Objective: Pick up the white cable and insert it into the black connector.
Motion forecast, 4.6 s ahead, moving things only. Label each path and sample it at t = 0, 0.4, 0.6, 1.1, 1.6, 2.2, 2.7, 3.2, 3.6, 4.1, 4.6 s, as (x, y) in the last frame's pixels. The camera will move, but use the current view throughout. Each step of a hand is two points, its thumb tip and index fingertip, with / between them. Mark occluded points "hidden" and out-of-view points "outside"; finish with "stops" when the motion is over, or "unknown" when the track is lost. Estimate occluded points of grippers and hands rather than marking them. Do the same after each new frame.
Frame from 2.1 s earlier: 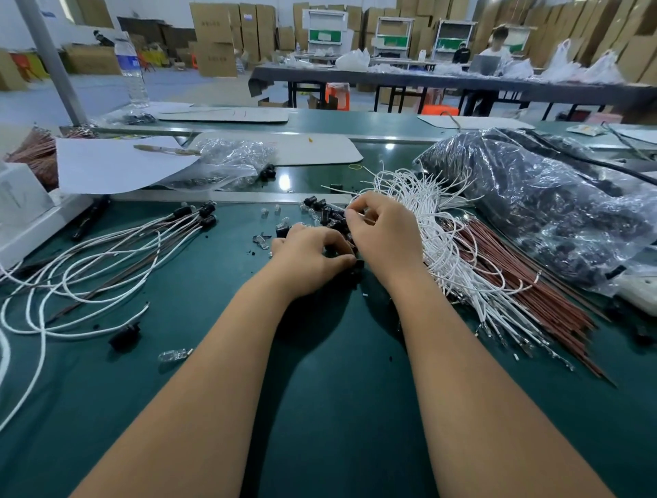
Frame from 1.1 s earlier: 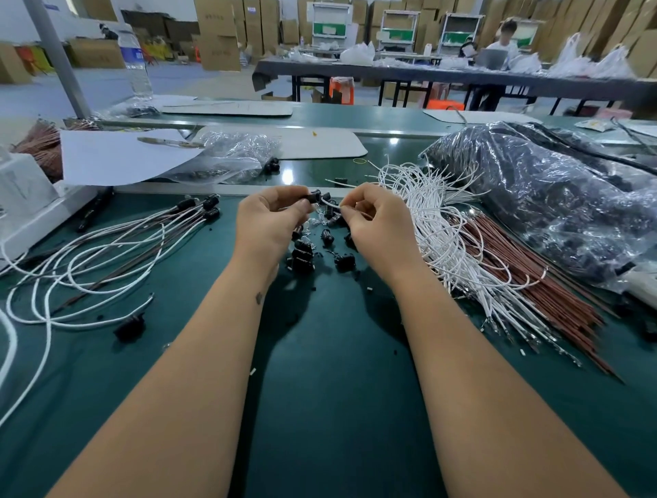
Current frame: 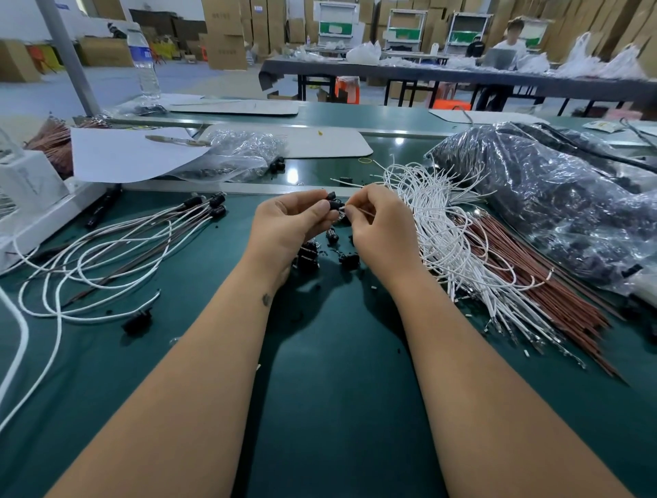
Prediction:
white cable: (363, 212) (365, 208) (365, 212) (349, 208) (341, 208) (340, 216) (339, 209) (338, 210) stops
left hand: (326, 207)/(328, 198) (330, 211)/(331, 202) (333, 213)/(335, 202) (335, 214)/(337, 204) (329, 212)/(330, 204) (334, 220)/(334, 216) (333, 215)/(330, 207) (330, 216)/(330, 208) (332, 222)/(335, 214) (330, 220)/(330, 212) (329, 220)/(326, 209)
right hand: (349, 207)/(348, 209) (351, 202)/(348, 205) (351, 203)/(350, 209) (352, 207)/(349, 219) (344, 211)/(340, 209) (350, 219)/(340, 218) (342, 209)/(340, 210) (343, 209)/(337, 212) (341, 215)/(336, 219) (339, 215)/(336, 216) (350, 212)/(344, 200)

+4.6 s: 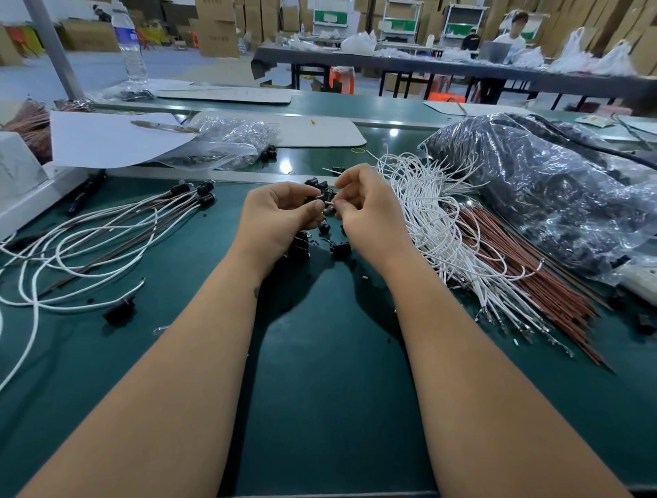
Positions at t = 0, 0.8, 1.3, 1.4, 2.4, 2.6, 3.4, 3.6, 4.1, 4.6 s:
black connector: (316, 200) (322, 195) (323, 191) (322, 191) (322, 187) (326, 188) (328, 199) (325, 196) (351, 190) (368, 179)
white cable: (330, 203) (327, 198) (327, 198) (326, 196) (330, 192) (332, 191) (309, 193) (340, 205) (290, 184) (297, 178)
left hand: (321, 209)/(318, 197) (320, 201)/(320, 194) (318, 191)/(321, 193) (315, 191)/(321, 195) (321, 194)/(321, 175) (322, 193)/(322, 181) (324, 195)/(320, 195) (315, 186)/(321, 192) (248, 182)/(249, 162) (227, 194)/(240, 187)
right hand: (342, 201)/(336, 188) (333, 200)/(326, 199) (332, 196)/(329, 193) (333, 197)/(330, 196) (333, 194)/(332, 196) (334, 197)/(333, 201) (339, 204)/(336, 190) (327, 206)/(324, 193) (357, 189)/(355, 182) (377, 185)/(373, 175)

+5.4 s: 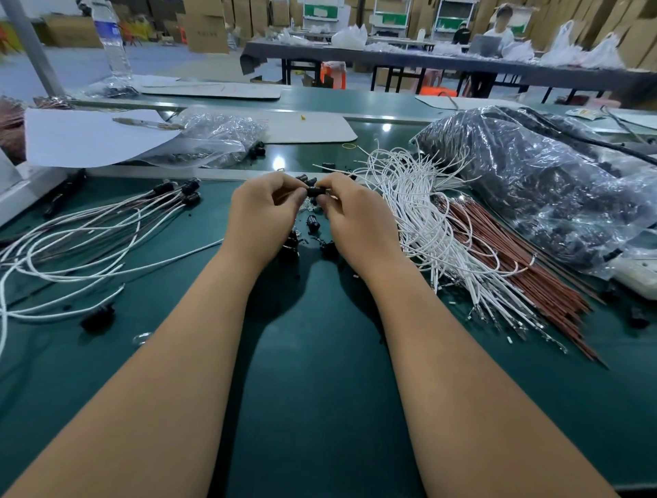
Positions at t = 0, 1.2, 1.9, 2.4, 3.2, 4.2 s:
white cable: (216, 243) (205, 249) (207, 251) (216, 247) (225, 216) (219, 243)
left hand: (300, 189)/(305, 190) (299, 188)/(303, 187) (298, 186)/(303, 184) (306, 190)/(313, 189) (315, 189)/(319, 184) (314, 191)/(315, 196)
right hand: (320, 194)/(315, 185) (333, 181)/(328, 186) (334, 177)/(332, 191) (334, 176)/(332, 186) (340, 187)/(334, 194) (335, 175)/(333, 185)

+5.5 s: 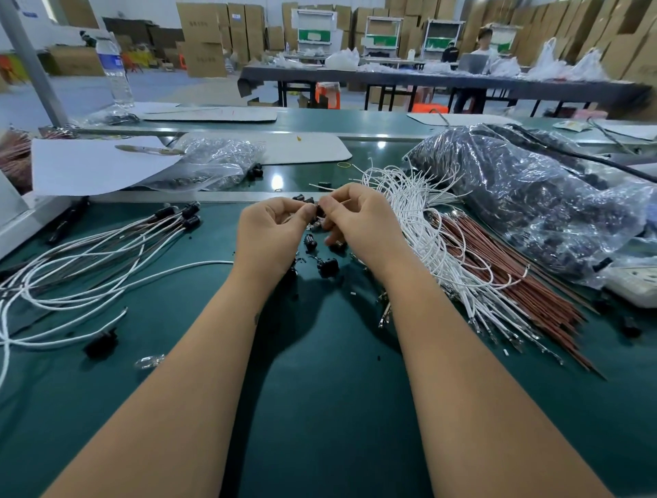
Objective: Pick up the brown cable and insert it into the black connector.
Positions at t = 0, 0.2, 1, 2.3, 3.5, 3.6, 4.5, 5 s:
black connector: (319, 211) (331, 216) (338, 241) (303, 196) (315, 208) (315, 208) (311, 205) (327, 211)
white cable: (226, 262) (232, 261) (240, 259) (221, 261) stops
brown cable: hidden hidden hidden (383, 181) (417, 181) (420, 181) (408, 178) (390, 185)
left hand: (315, 204)/(316, 212) (319, 212)/(319, 222) (332, 232)/(329, 239) (292, 198)/(295, 205) (304, 207)/(306, 212) (305, 206)/(307, 213) (299, 202)/(302, 214) (320, 215)/(320, 218)
right hand: (322, 198)/(324, 206) (410, 159)/(400, 157) (489, 245)/(502, 240) (355, 191)/(356, 189) (361, 184)/(360, 187) (363, 184)/(362, 186) (341, 189)/(339, 201) (338, 190)/(337, 202)

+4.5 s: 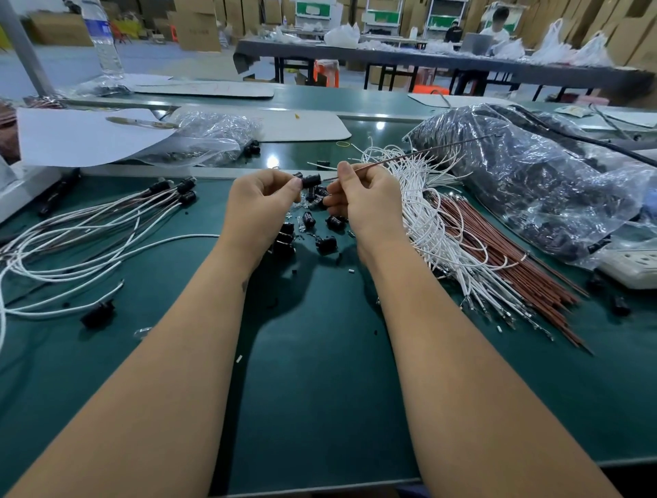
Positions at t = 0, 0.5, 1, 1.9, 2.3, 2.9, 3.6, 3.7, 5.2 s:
black connector: (311, 181) (327, 186) (320, 185) (322, 178) (321, 179) (316, 185) (304, 193) (306, 195) (318, 189)
brown cable: (411, 154) (392, 161) (392, 161) (388, 167) (387, 167) (388, 164) (380, 168) (383, 162) (407, 153)
left hand: (299, 177)/(302, 190) (321, 190)/(321, 193) (313, 186)/(315, 192) (309, 186)/(318, 192) (310, 183)/(312, 191) (306, 187)/(311, 194) (298, 197)/(304, 212) (297, 195)/(299, 208) (306, 191)/(308, 196)
right hand: (342, 164)/(339, 177) (339, 166)/(338, 178) (332, 169)/(330, 180) (325, 161)/(321, 180) (323, 162)/(323, 177) (316, 169)/(321, 179) (304, 186)/(306, 194) (303, 184)/(307, 191) (331, 171)/(327, 190)

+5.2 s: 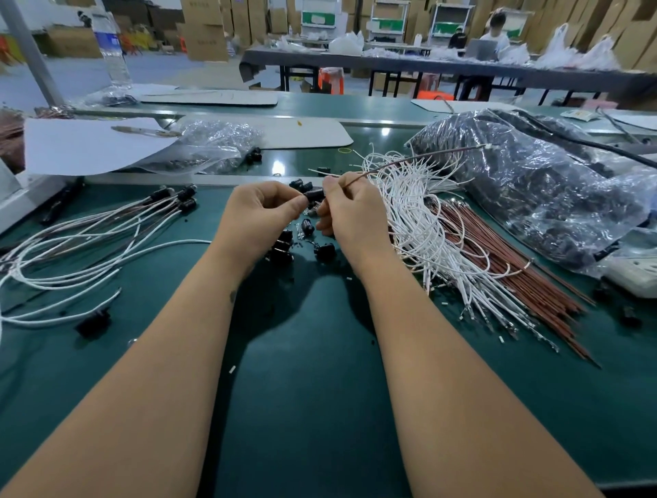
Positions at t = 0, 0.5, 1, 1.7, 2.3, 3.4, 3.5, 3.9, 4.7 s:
black connector: (315, 195) (319, 192) (307, 192) (311, 181) (316, 190) (321, 190) (320, 186) (306, 186) (297, 193)
brown cable: (406, 159) (392, 169) (372, 173) (214, 247) (214, 248) (207, 264) (205, 267) (189, 275) (196, 252)
left hand: (304, 198)/(305, 202) (309, 195)/(307, 200) (299, 190)/(312, 180) (293, 186)/(305, 184) (300, 191)/(303, 194) (312, 199)/(313, 210) (310, 197)/(308, 211) (298, 192)/(298, 207) (300, 195)/(298, 194)
right hand: (328, 177)/(325, 197) (333, 170)/(330, 188) (311, 183)/(309, 188) (323, 170)/(322, 179) (338, 183)/(343, 173) (332, 179)/(326, 181) (330, 180)/(324, 184) (312, 188)/(312, 201) (297, 179)/(301, 187)

